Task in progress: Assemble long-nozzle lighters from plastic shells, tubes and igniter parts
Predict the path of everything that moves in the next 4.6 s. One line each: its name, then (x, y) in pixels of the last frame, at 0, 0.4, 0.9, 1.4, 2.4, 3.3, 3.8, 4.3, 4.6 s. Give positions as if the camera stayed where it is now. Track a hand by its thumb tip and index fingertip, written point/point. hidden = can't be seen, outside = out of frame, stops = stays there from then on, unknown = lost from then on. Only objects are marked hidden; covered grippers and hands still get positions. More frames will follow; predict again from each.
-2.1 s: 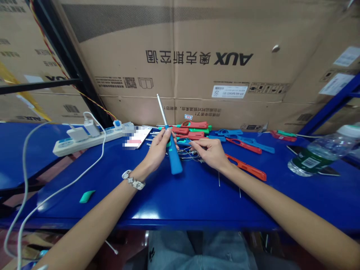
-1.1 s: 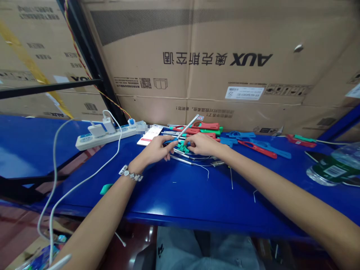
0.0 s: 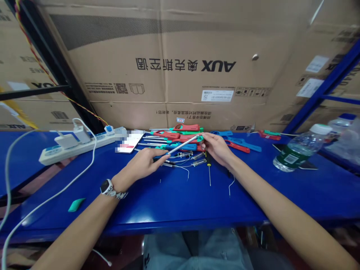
blue long-nozzle lighter: (165, 155) (164, 157) (171, 155) (172, 158) (176, 148) (182, 138) (178, 148) (172, 165) (170, 165)
small green nozzle collar: (200, 139) (196, 142) (176, 154) (175, 156) (181, 145) (177, 133) (172, 144) (163, 162) (161, 162)
left hand: (169, 156)/(169, 159) (170, 158)/(170, 161) (175, 157)/(173, 160) (175, 162)/(172, 160) (176, 157)/(175, 148) (166, 150)/(157, 160) (162, 175)/(157, 180) (161, 175)/(157, 176) (159, 178)/(156, 182)
right hand: (201, 134)/(199, 139) (195, 138)/(194, 142) (179, 152)/(182, 150) (176, 155)/(180, 154) (183, 141)/(186, 143) (188, 151)/(188, 152) (186, 158)/(183, 157) (181, 170)/(179, 163) (180, 172)/(177, 164)

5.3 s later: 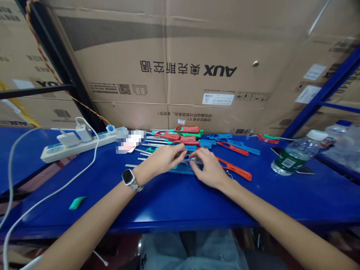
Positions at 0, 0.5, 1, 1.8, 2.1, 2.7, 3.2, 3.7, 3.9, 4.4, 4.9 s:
black and yellow screwdriver: (207, 159) (208, 159) (191, 143) (207, 141) (204, 143) (201, 145) (206, 142) (201, 143) (201, 141) (202, 140) (197, 144)
left hand: (185, 153)/(180, 159) (194, 160)/(190, 165) (184, 166)/(179, 172) (184, 159)/(185, 161) (183, 161)/(183, 161) (181, 161)/(184, 160) (184, 159)/(183, 162) (183, 160)/(183, 163) (186, 161)/(185, 164) (188, 176)/(186, 170) (187, 175)/(183, 169)
right hand: (191, 162)/(191, 160) (205, 163)/(211, 168) (188, 148)/(195, 149) (196, 143)/(200, 142) (192, 147)/(196, 147) (191, 149)/(193, 148) (194, 144)/(198, 145) (190, 148)/(193, 145) (188, 151)/(192, 141) (191, 148)/(195, 143) (186, 153)/(191, 147)

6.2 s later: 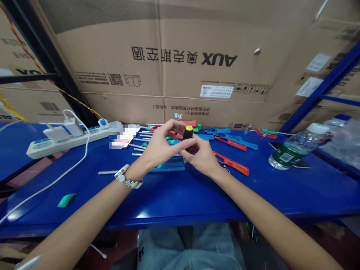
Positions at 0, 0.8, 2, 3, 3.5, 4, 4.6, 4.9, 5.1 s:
left hand: (194, 141)/(188, 132) (201, 131)/(190, 127) (195, 127)/(199, 130) (182, 171)/(180, 165) stops
right hand: (177, 149)/(180, 144) (175, 148)/(187, 146) (178, 151)/(182, 148) (178, 143)/(182, 140) (175, 148)/(184, 143) (177, 147)/(184, 141) (178, 149)/(183, 145) (176, 149)/(184, 147) (178, 146)/(183, 142)

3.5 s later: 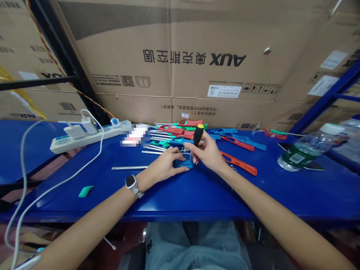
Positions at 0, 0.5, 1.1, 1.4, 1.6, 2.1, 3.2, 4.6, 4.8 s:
blue long-nozzle lighter: (178, 164) (178, 164) (179, 165) (179, 164) (179, 164) (179, 164) (193, 144) (181, 140) (181, 140)
black and yellow screwdriver: (197, 138) (199, 138) (198, 140) (198, 139) (199, 138) (199, 137) (213, 157) stops
left hand: (189, 170)/(186, 163) (189, 170)/(186, 163) (189, 170)/(186, 163) (190, 170)/(187, 163) (190, 169)/(187, 163) (189, 170)/(186, 162) (191, 149)/(194, 143) (223, 134)/(224, 132) (228, 142)/(230, 138)
right hand: (184, 146)/(192, 142) (185, 145)/(192, 140) (187, 147)/(191, 144) (185, 147)/(192, 145) (187, 144)/(191, 141) (186, 143)/(196, 142) (197, 145)/(196, 141) (239, 138)/(236, 133) (237, 145)/(236, 137)

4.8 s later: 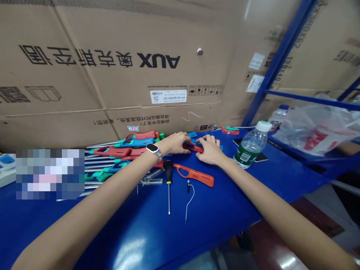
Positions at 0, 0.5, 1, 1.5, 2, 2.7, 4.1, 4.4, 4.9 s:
red lighter shell half: (195, 175) (195, 175) (182, 169) (151, 196) (108, 206) (105, 209) (117, 216) stops
red lighter shell half: (193, 148) (197, 156) (189, 173) (144, 183) (100, 211) (118, 197) hidden hidden hidden
metal nozzle tube with wire: hidden hidden hidden hidden hidden hidden (93, 191) (91, 192) (94, 205)
left hand: (188, 151)/(189, 145) (187, 155)/(186, 156) (164, 166)/(165, 168) (137, 203)/(138, 201) (111, 213)/(114, 193) (99, 221)/(105, 206) (101, 187)/(115, 177) (99, 193)/(107, 190) (98, 206)/(99, 209)
right hand: (198, 152)/(196, 143) (196, 161)/(195, 152) (189, 173)/(190, 168) (156, 171)/(156, 164) (118, 208)/(119, 199) (145, 185)/(139, 174) (141, 187)/(141, 184) (132, 190)/(128, 186) (127, 203)/(127, 204)

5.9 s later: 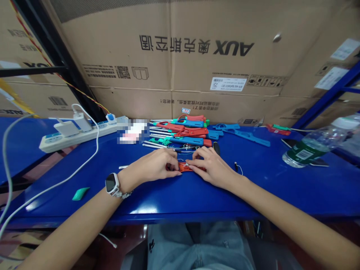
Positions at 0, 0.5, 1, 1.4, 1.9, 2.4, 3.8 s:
red lighter shell half: (183, 167) (186, 166) (168, 161) stops
metal nozzle tube with wire: (125, 167) (128, 165) (145, 162) (145, 162) (145, 162) hidden (161, 159)
small black igniter with white wire: (236, 167) (236, 167) (236, 167) (239, 167) (246, 171) (208, 154) (193, 162)
left hand: (182, 173)/(179, 176) (184, 168)/(180, 168) (229, 172)/(225, 171) (229, 171)/(228, 172) (231, 160)/(229, 163) (201, 149)/(198, 152) (161, 161)/(166, 159)
right hand: (190, 167)/(186, 166) (194, 164)/(188, 159) (245, 170)/(233, 166) (238, 167)/(237, 166) (242, 158)/(239, 162) (210, 159)/(207, 158) (195, 161)/(195, 162)

